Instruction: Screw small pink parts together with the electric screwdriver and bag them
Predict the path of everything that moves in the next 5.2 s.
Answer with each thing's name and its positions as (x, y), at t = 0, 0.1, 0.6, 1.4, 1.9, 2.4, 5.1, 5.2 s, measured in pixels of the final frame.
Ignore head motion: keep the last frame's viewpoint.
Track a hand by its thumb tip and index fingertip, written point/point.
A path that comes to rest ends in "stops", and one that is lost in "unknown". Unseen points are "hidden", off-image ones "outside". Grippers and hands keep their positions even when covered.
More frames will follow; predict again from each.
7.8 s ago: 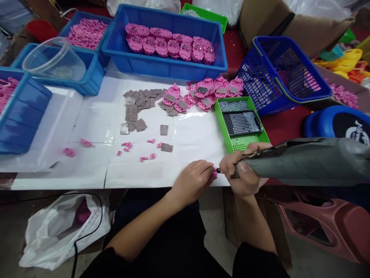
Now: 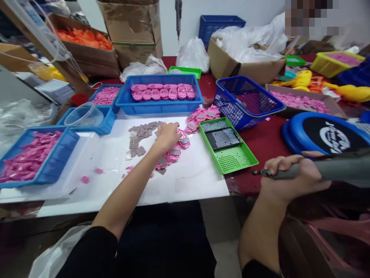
gray electric screwdriver: (324, 168) (331, 156) (294, 126) (281, 124) (251, 163) (245, 166) hidden (233, 170)
pink plastic toy shell: hidden hidden (199, 182) (206, 182) (207, 184) (208, 186) stops
left hand: (180, 134)/(180, 129) (179, 133)/(180, 129) (203, 170)/(208, 170) (209, 185)/(211, 177) (211, 189)/(212, 177) (211, 188)/(212, 179) (210, 187)/(212, 182) (210, 187)/(213, 182)
right hand: (299, 161)/(305, 151) (294, 153)/(302, 145) (258, 128)/(261, 128) (250, 129)/(257, 128) (230, 165)/(232, 160) (227, 167)/(231, 159) unknown

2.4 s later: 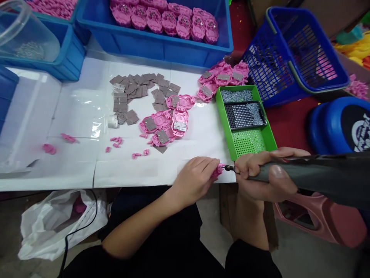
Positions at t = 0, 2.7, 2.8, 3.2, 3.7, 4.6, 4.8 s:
gray electric screwdriver: (309, 175) hidden (285, 175) (294, 183) outside (366, 124) (365, 129)
left hand: (218, 174)/(221, 164) (217, 172)/(220, 166) (217, 172)/(220, 166) (216, 173)/(219, 167) (215, 174)/(221, 168) (222, 178)/(224, 173) (222, 178)/(221, 175)

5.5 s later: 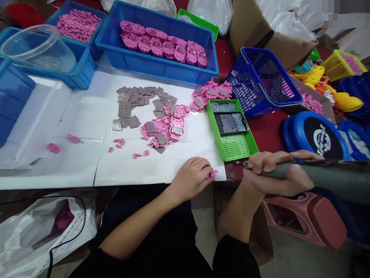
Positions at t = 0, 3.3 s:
left hand: (214, 177)/(211, 174) (166, 141)/(163, 129)

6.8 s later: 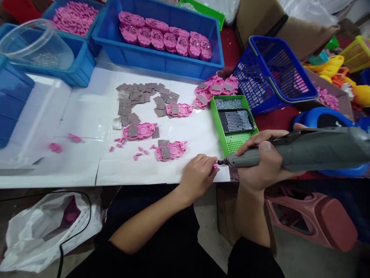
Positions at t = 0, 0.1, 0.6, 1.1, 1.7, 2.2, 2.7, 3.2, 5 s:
gray electric screwdriver: (304, 152) (299, 151) (308, 160) (339, 135) (335, 124) (335, 160) (323, 186) (319, 187) hidden
pink plastic toy shell: (214, 166) (214, 166) (216, 167) (217, 171) hidden hidden hidden (216, 167) outside
left hand: (216, 166)/(218, 162) (216, 166)/(218, 161) (217, 169)/(218, 161) (219, 170)/(221, 164) (218, 170)/(222, 164) (221, 167)/(220, 163) (218, 169)/(222, 169) (222, 173)/(221, 160) outside
right hand: (262, 140)/(287, 131) (255, 140)/(281, 131) (269, 146)/(293, 135) (341, 121)/outside (313, 118)/(345, 118) (344, 146)/(358, 137) (329, 177)/(328, 163) (301, 173)/(313, 158) unknown

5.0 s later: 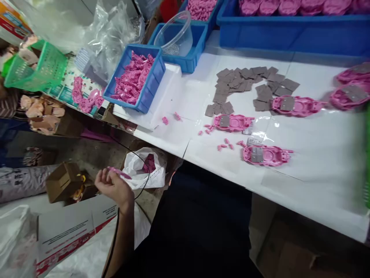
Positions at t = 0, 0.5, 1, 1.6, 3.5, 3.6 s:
pink plastic toy shell: (266, 155) (266, 155) (294, 169) (332, 202) (327, 203) (328, 205)
left hand: (111, 171)/(101, 172) (237, 201)/(250, 196) (296, 179)/(315, 172) (336, 209)/(351, 205) (337, 212)/(329, 208) (337, 212)/(332, 207)

